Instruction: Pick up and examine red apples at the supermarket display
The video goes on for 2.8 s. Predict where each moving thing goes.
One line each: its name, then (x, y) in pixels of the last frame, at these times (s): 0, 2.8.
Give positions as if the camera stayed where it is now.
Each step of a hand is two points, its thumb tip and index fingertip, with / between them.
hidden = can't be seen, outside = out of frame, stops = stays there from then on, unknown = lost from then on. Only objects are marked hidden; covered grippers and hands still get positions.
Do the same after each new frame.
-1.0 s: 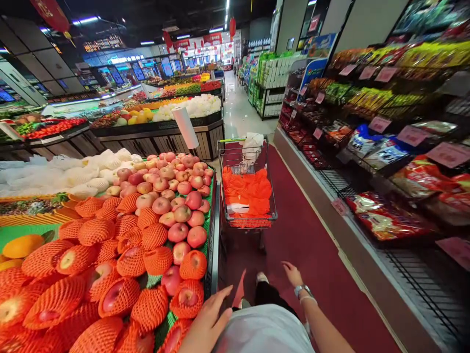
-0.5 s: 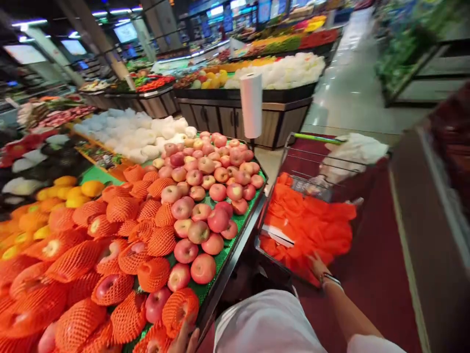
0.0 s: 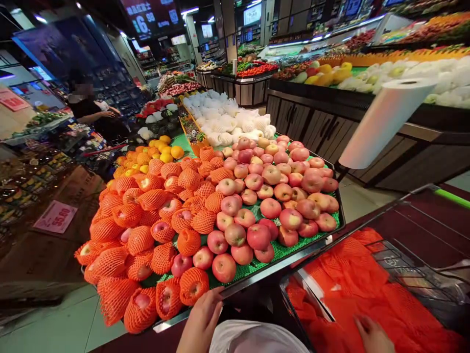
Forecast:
left hand: (222, 302)/(225, 293) (220, 252)/(225, 254)

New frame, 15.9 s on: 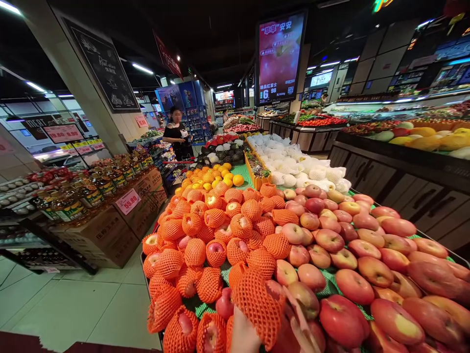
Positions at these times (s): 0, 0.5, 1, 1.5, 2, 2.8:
apple in orange foam net: (258, 302) (294, 313) (277, 315) (218, 223) (219, 230) (221, 229)
left hand: (278, 309)/(267, 286) (263, 328)/(258, 302) (279, 327)/(260, 276) (223, 234)/(218, 215) (231, 239)/(222, 221) (235, 237)/(230, 223)
right hand: (288, 318)/(278, 296) (300, 321)/(304, 303) (293, 321)/(285, 299) (357, 331)/(342, 318) (418, 342)/(419, 335) (346, 286)/(359, 270)

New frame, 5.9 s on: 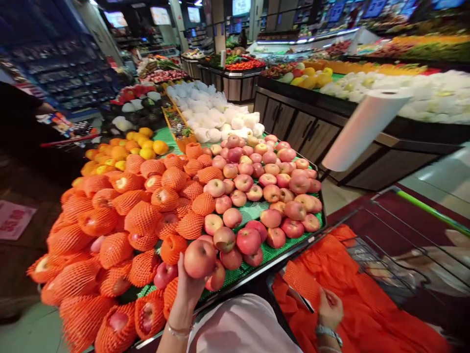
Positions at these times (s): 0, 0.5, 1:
pinkish red apple: hidden (169, 227) (180, 209)

